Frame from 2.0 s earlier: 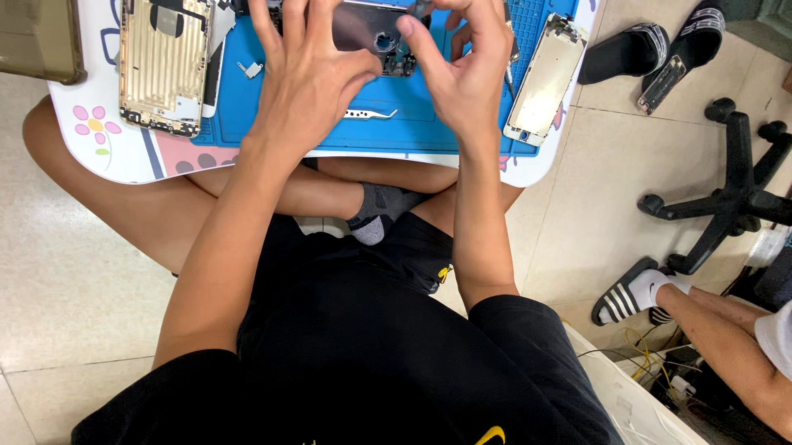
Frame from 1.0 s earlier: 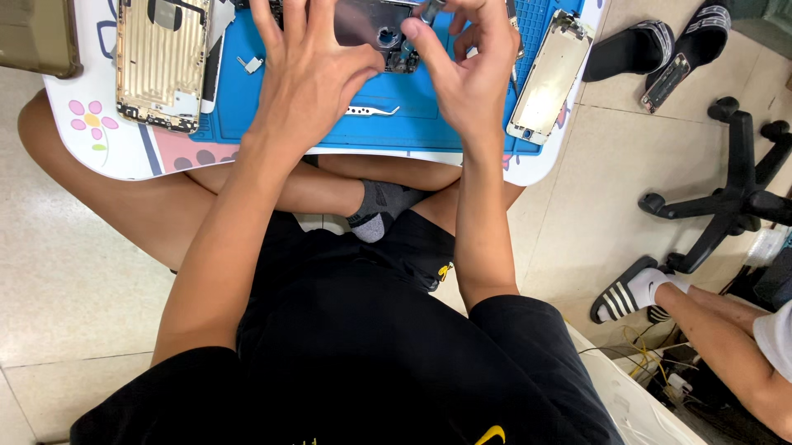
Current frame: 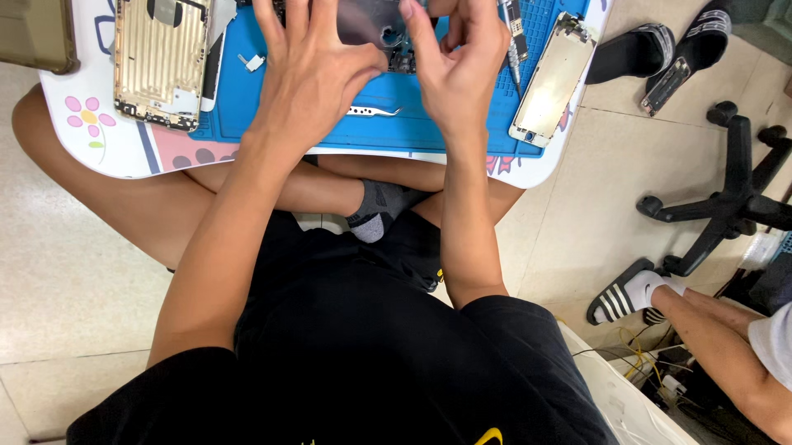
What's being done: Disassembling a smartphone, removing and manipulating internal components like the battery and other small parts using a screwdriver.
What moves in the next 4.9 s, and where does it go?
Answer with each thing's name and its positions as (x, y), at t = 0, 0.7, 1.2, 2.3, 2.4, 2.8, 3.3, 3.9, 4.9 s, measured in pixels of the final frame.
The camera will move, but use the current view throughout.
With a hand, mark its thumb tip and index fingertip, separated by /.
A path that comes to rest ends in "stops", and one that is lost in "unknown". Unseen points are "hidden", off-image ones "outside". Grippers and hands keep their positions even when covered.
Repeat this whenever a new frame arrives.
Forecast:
silver phone rear housing: (342, 27) (343, 30) (345, 30) (345, 31) (345, 32) (344, 32) (353, 34) (356, 33) (353, 45)
blue precision screwdriver: (415, 17) (416, 30) (419, 31) (418, 34) (419, 35) (415, 30) (437, 34) (448, 48) (423, 50)
left hand: (383, 57)/(376, 70) (379, 59)/(379, 65) (383, 61)/(380, 66) (383, 61)/(379, 64) (382, 61)/(379, 66) (384, 60)/(379, 64) (379, 56)/(361, 51) (395, 60)/(383, 22) (387, 56)/(387, 26)
right hand: (414, 3)/(438, 28) (424, 3)/(442, 16) (431, 13)/(440, 2) (428, 26)/outside (432, 18)/outside (422, 28)/(432, 6) (423, 39)/(456, 32) (447, 56)/(479, 37) (443, 45)/(451, 41)

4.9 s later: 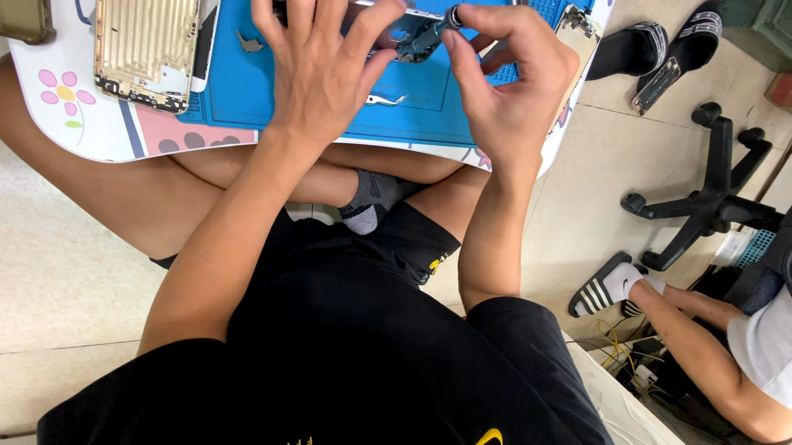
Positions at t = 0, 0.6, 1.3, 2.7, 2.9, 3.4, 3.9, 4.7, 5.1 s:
silver phone rear housing: (355, 25) (353, 13) (361, 31) (394, 22) (396, 24) (395, 28) (395, 25) (395, 24) (391, 35)
blue precision screwdriver: (433, 33) (396, 34) (435, 48) (421, 31) (425, 35) (428, 41) (426, 39) stops
left hand: (389, 39)/(394, 5) (384, 11)/(387, 4) (386, 12)/(400, 12) (436, 54)/(423, 34) (427, 60)/(432, 34) (444, 50)/(432, 38) (450, 58)/(420, 31) (443, 57)/(411, 36) (426, 72)/(425, 53)
right hand: (454, 28)/(464, 25) (372, 49)/outside (449, 48)/(450, 45) (453, 30)/(439, 8) (462, 29)/(443, 15) (457, 27)/(447, 21) (455, 23)/(440, 19) (454, 26)/(437, 20) (453, 32)/(436, 29)

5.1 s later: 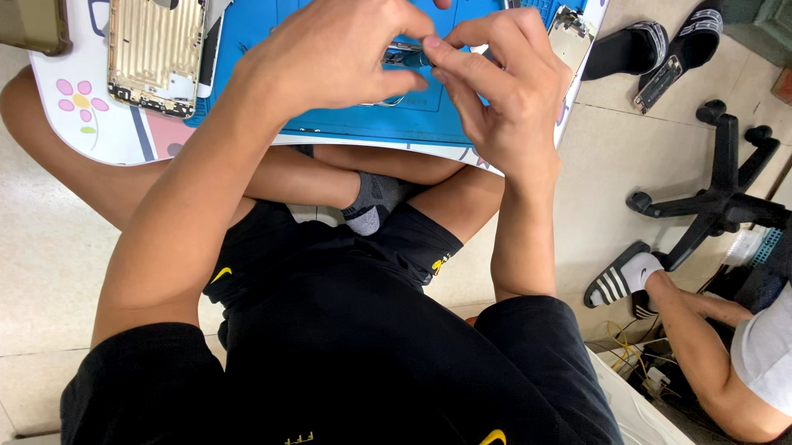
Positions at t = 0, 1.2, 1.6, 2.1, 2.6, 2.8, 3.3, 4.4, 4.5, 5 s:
left hand: (421, 83)/(420, 66) (412, 68)/(419, 70) (441, 71)/(407, 49) (420, 82)/(422, 56) (420, 63)/(426, 58) (413, 69)/(409, 68) (436, 62)/(421, 47) (406, 63)/(414, 68) (412, 66)/(407, 64) (435, 58)/(411, 48)
right hand: (443, 47)/(427, 46) (442, 49)/(426, 47) (441, 42)/(427, 36) (439, 41)/(427, 44) (446, 46)/(431, 41) (450, 48)/(435, 42) (452, 38)/(435, 33) (447, 43)/(431, 37) (447, 42)/(432, 39) (453, 35)/(433, 29)

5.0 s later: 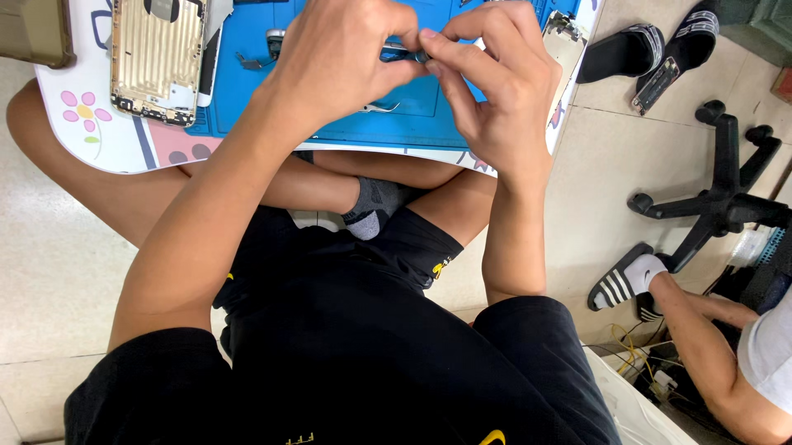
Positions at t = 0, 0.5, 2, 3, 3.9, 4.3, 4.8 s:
silver phone rear housing: (385, 51) (388, 46) (355, 26) (396, 78) stops
blue precision screwdriver: (413, 54) (417, 57) (507, 72) (462, 184) (492, 210) stops
left hand: (428, 63)/(405, 54) (438, 76)/(411, 44) (384, 33)/(343, 7) unknown
right hand: (443, 41)/(423, 35) (440, 48)/(425, 41) (527, 60)/(546, 23) (479, 139)/(431, 117) (523, 179)/(470, 194) (518, 181)/(469, 200) (521, 183)/(467, 201)

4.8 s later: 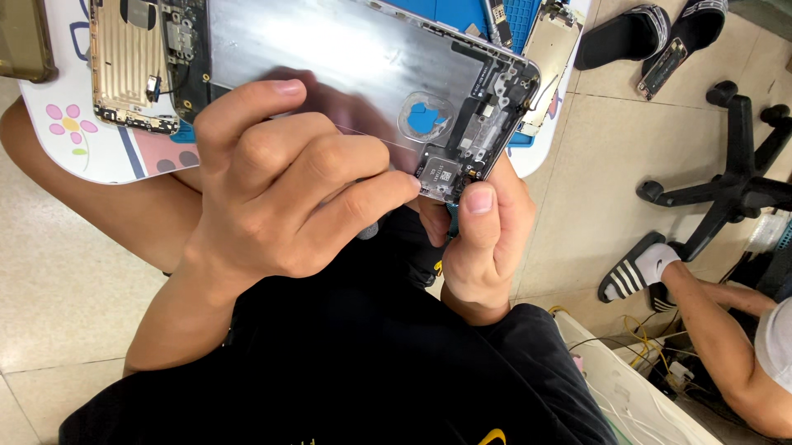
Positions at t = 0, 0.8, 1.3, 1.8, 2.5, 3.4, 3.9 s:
silver phone rear housing: (346, 84) (363, 115) (355, 91) (334, 70) (325, 102) (303, 32) (304, 41)
blue precision screwdriver: (453, 220) (445, 198) (449, 198) (441, 104) (432, 88) (437, 56) (399, 42)
left hand: (377, 136)/(403, 170) (416, 159)/(400, 159) (382, 113)/(396, 150) (364, 110)/(348, 80) (373, 89)/(351, 83) (335, 47)/(337, 49) (338, 47)/(316, 52)
right hand: (477, 190)/(435, 207) (476, 163)/(411, 153) (471, 166)/(415, 150) (431, 97)/(421, 110) (422, 100)/(409, 61) (446, 59)/(480, 46) (413, 47)/(453, 35)

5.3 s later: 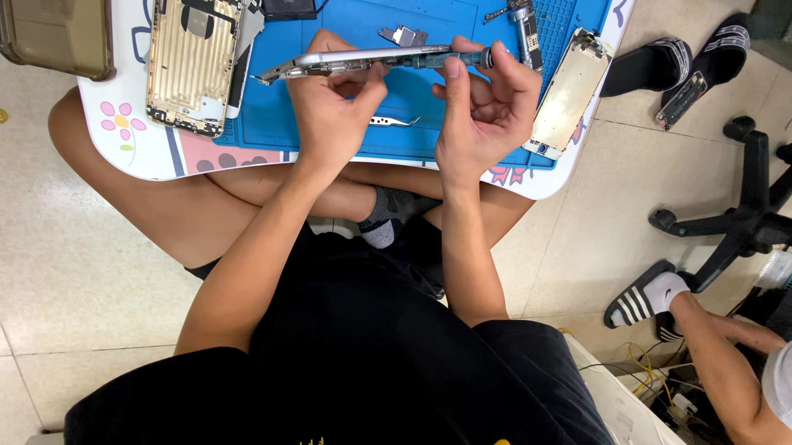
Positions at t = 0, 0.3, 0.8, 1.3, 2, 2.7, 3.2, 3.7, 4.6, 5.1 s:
silver phone rear housing: (356, 62) (353, 61) (348, 40) (340, 29) (343, 35) (348, 38) (345, 45) (347, 44) (345, 40) (340, 36)
blue precision screwdriver: (438, 61) (427, 56) (423, 45) (427, 34) (429, 34) (428, 37) (422, 42) (420, 36) (416, 27) (420, 29)
left hand: (384, 65)/(369, 70) (382, 65)/(362, 69) (378, 60)/(374, 66) (375, 56)/(375, 64) (376, 59)/(373, 60) (378, 60)/(375, 61) (379, 61)/(372, 57) stops
right hand: (455, 66)/(495, 52) (446, 70)/(481, 43) (437, 48)/(475, 28) (431, 45)/(471, 19) (425, 40)/(469, 20) (421, 39)/(462, 31) (416, 46)/(457, 29) (425, 46)/(461, 27) (418, 40)/(446, 8) (422, 32)/(462, 18)

